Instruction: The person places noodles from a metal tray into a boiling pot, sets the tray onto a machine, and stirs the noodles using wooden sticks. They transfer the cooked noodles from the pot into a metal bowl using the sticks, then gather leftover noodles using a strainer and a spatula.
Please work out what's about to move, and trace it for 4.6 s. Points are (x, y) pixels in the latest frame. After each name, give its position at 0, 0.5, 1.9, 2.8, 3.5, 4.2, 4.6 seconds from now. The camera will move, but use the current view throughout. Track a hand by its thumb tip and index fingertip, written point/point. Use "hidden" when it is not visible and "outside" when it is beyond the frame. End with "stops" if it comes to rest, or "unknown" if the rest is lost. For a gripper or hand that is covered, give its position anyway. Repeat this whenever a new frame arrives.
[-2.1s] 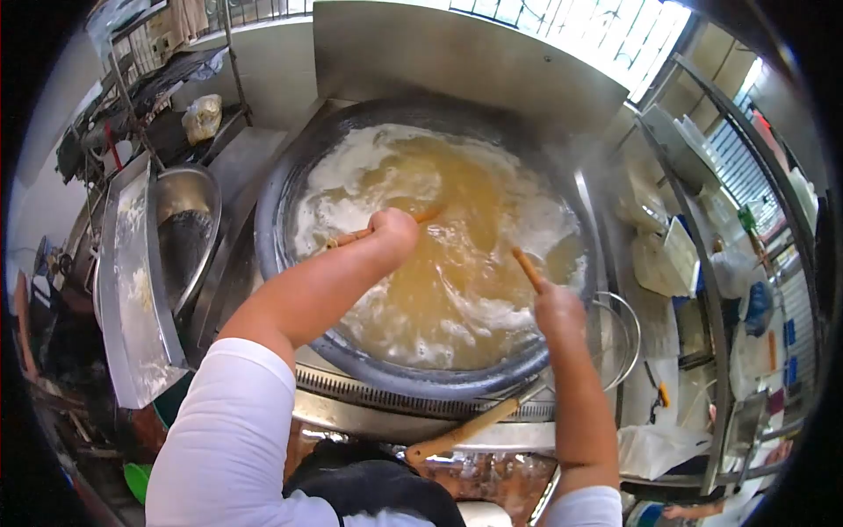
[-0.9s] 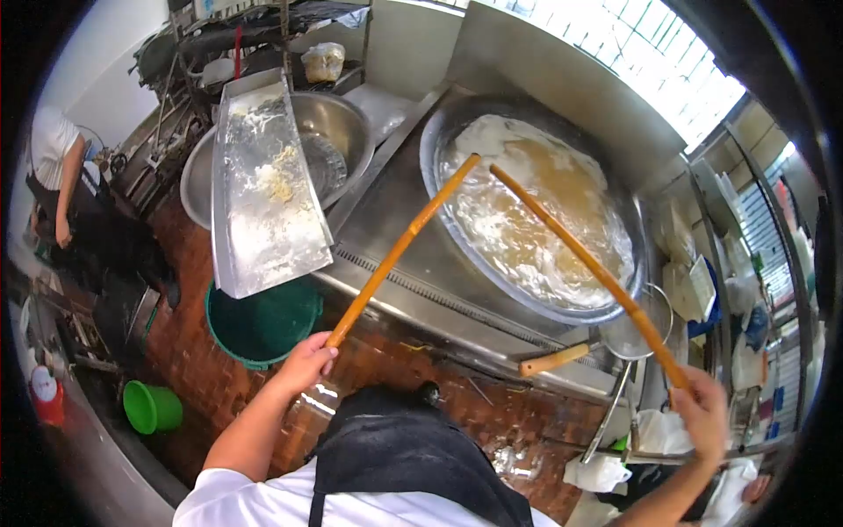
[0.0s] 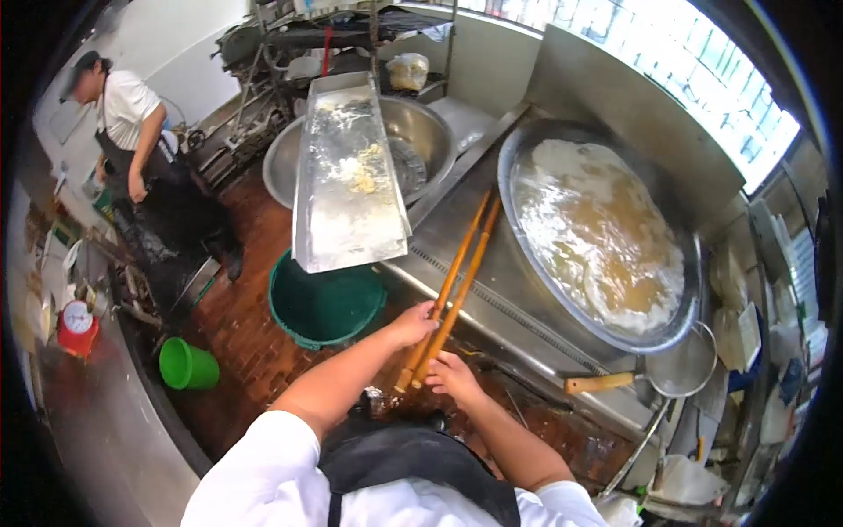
long wooden stick: (447, 289) (463, 260) (463, 260) (463, 260) hidden hidden hidden
long wooden stick: (461, 295) (475, 276) (475, 276) (475, 276) hidden hidden hidden
long rectangular metal tray: (350, 171) (350, 171) (350, 171) (351, 148) (268, 114) (235, 83) (228, 77)
left hand: (436, 324)/(437, 307) (283, 359)/(288, 352) (243, 140)/(248, 146) (303, 110)/(305, 115) (229, 105)/(228, 108) (189, 83)/(189, 85) (190, 79)/(189, 82)
right hand: (433, 362)/(432, 359) (425, 346)/(431, 342) (285, 239)/(292, 240) (379, 145)/(388, 152) (294, 77)/(302, 81) (255, 56)/(261, 67) (267, 65)/(269, 73)

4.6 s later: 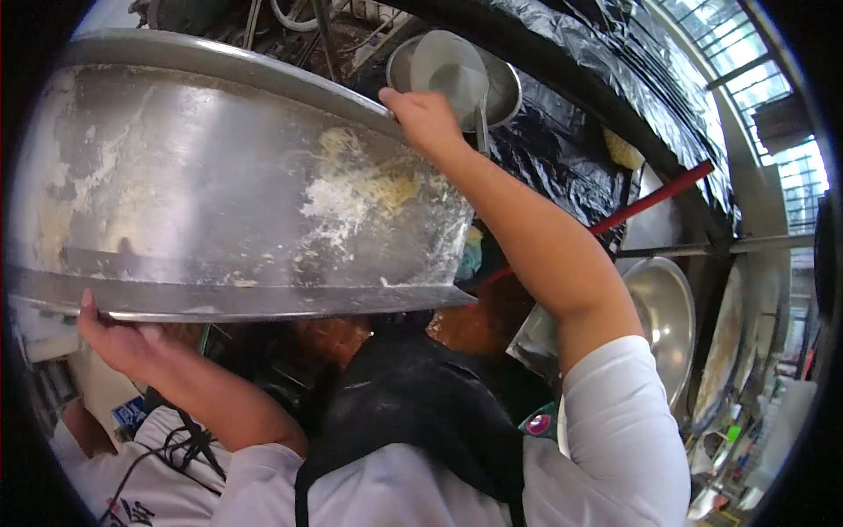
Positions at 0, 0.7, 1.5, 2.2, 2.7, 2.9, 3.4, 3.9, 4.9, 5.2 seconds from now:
long rectangular metal tray: (230, 191) (249, 143) (230, 166) (183, 187) (166, 175) (170, 172) (149, 185) (122, 190) (119, 155) (120, 155)
left hand: (84, 294)/(87, 278) (87, 281)/(87, 263) (119, 270)/(123, 259) (186, 235)/(185, 233) (151, 197)/(150, 198) (156, 196)/(156, 199) (132, 181)/(131, 181) (123, 172)/(124, 169) (121, 161)/(119, 165) (119, 161)/(118, 165)
right hand: (385, 94)/(391, 122) (408, 100)/(415, 122) (362, 104)/(389, 128) (224, 138)/(248, 146) (224, 168)/(239, 165) (222, 169)/(235, 168) (182, 209)/(191, 211) (157, 197)/(165, 215) (129, 205)/(138, 220) (129, 213)/(139, 230)

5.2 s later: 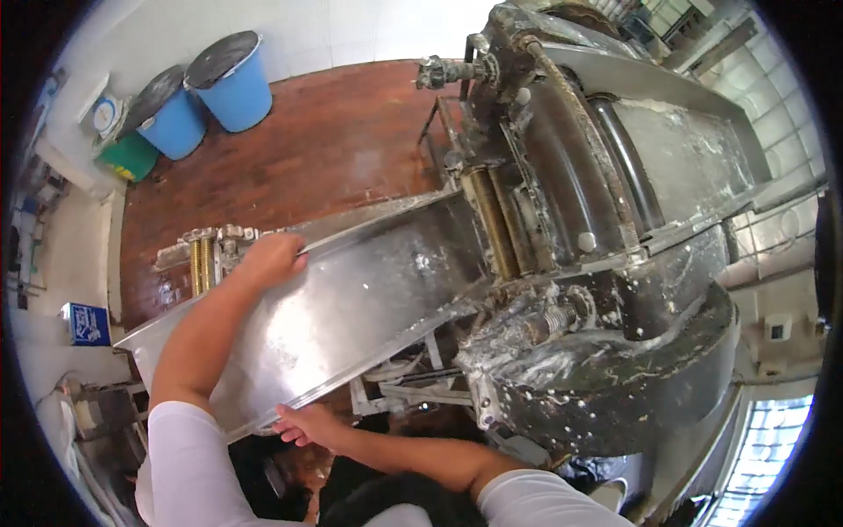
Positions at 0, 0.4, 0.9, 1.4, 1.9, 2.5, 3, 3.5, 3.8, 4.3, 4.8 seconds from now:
long rectangular metal tray: (323, 311) (321, 302) (339, 270) (353, 266) (372, 270) (396, 361) hidden hidden hidden hidden hidden
left hand: (304, 260)/(295, 253) (306, 253)/(297, 247) (343, 220)/(334, 214) (374, 212)/(369, 206) (387, 236)/(383, 211) (440, 430)/(439, 413) (452, 517)/(447, 514) (458, 526)/(455, 526) outside outside outside
right hand: (279, 406)/(277, 424) (272, 392)/(268, 409) (292, 352)/(287, 373) (323, 332)/(318, 350) (355, 328)/(348, 339) (493, 525)/(481, 517) outside outside outside outside outside

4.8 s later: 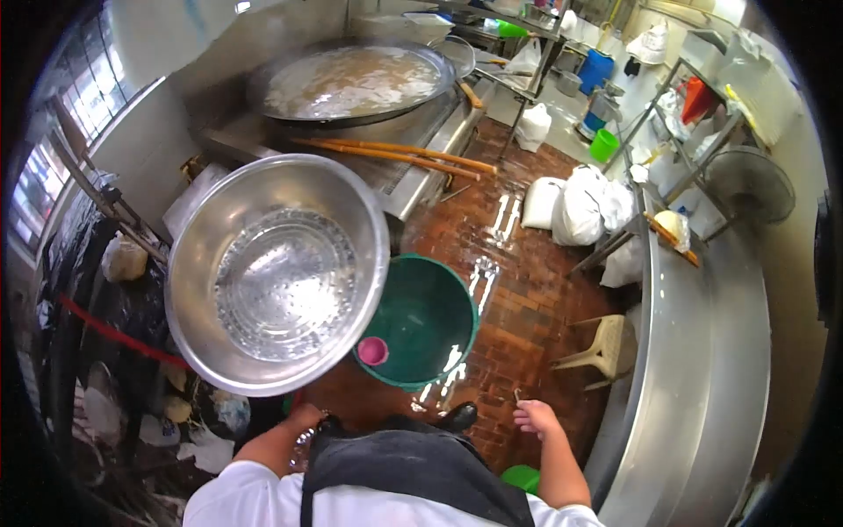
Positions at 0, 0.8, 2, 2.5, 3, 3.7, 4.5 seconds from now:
long wooden stick: (390, 155) (390, 155) (390, 155) (390, 155) (392, 155) (362, 127) (321, 127)
long wooden stick: (411, 150) (411, 150) (411, 150) (411, 150) (415, 129) (452, 43) (395, 61)
left hand: (327, 421)/(323, 418) (410, 317)/(410, 325) (485, 248)/(484, 243) (435, 206)/(446, 219) (438, 169)/(441, 173) (432, 164)/(417, 169) (346, 136)/(338, 147)
right hand: (520, 402)/(517, 407) (546, 287)/(541, 296) (477, 236)/(470, 242) (508, 170)/(509, 174) (470, 151)/(465, 157) (521, 52)/(512, 48) (413, 59)/(411, 61)

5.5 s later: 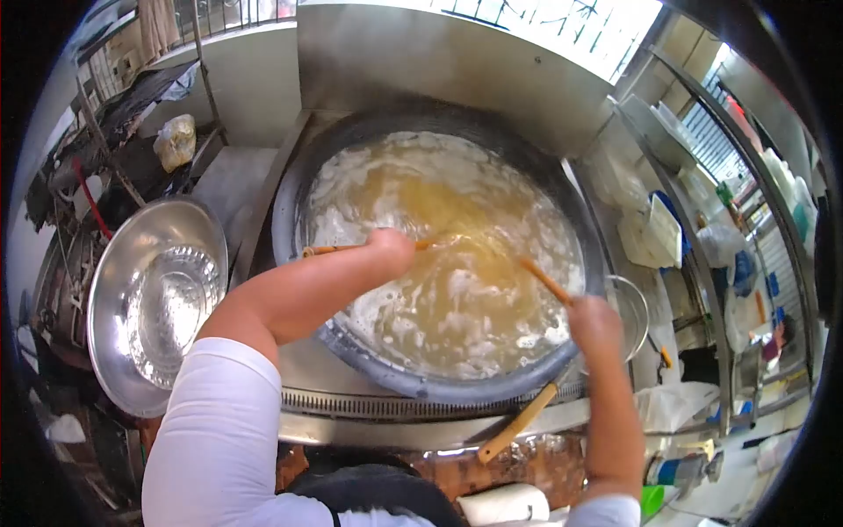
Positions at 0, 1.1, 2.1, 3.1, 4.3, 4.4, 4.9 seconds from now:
long wooden stick: (408, 245) (347, 193) (224, 306) (309, 331) (78, 386) (82, 351) (217, 252)
long wooden stick: (549, 283) (563, 280) (481, 307) (396, 326) (350, 359) (364, 367) (506, 386)
mass of yellow noodles: (468, 244) (457, 251) (464, 270) (354, 239) (282, 277) stops
left hand: (397, 263)/(396, 259) (337, 199)/(335, 200) (182, 332)/(182, 321) (257, 389)/(270, 384) (67, 442)/(66, 433) (69, 428)/(68, 416) (172, 283)/(170, 275)
right hand: (575, 307)/(575, 308) (619, 339)/(619, 327) (491, 329)/(509, 334) (408, 419)/(419, 439) (341, 419)/(345, 399) (431, 460)/(447, 450) (518, 431)/(525, 418)

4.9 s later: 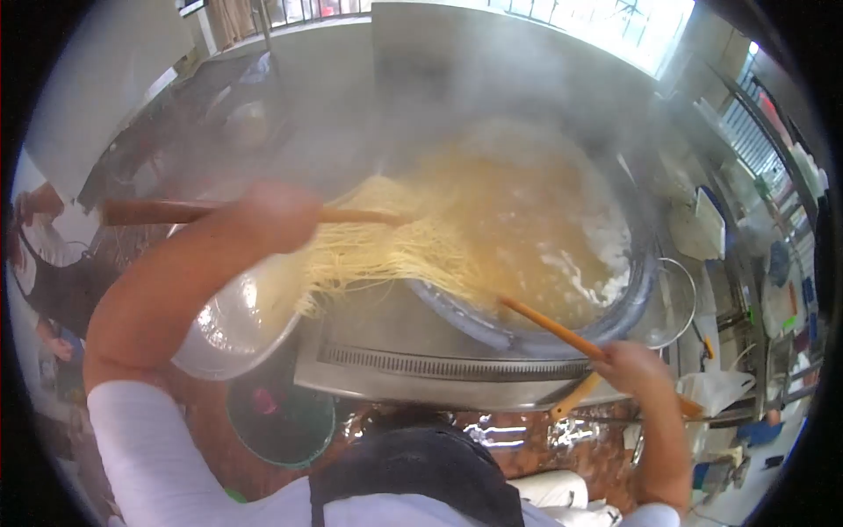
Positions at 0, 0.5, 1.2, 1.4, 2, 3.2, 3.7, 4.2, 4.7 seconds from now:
long wooden stick: (323, 215) (403, 277) (229, 281) (205, 335) (134, 284) (370, 262) (198, 308) (127, 375) (333, 182)
long wooden stick: (580, 344) (500, 313) (283, 276) (272, 297) (462, 334) (466, 282) (241, 281) (352, 329) (657, 349)
mass of yellow noodles: (375, 246) (388, 240) (293, 239) (309, 252) (308, 264) (360, 242) (318, 240) (337, 253) (337, 253)
left hand: (303, 227)/(296, 222) (375, 304)/(371, 301) (224, 331)/(235, 329) (193, 366)/(199, 363) (108, 344)/(110, 332) (353, 301)/(357, 302) (196, 354)/(201, 349) (122, 426)/(116, 409) (315, 198)/(308, 197)
right hand: (601, 368)/(604, 359) (513, 347)/(515, 342) (316, 319)/(333, 299) (285, 311)/(295, 306) (545, 365)/(538, 343) (496, 333)/(497, 316) (252, 288)/(263, 284) (371, 337)/(380, 329) (687, 384)/(686, 376)

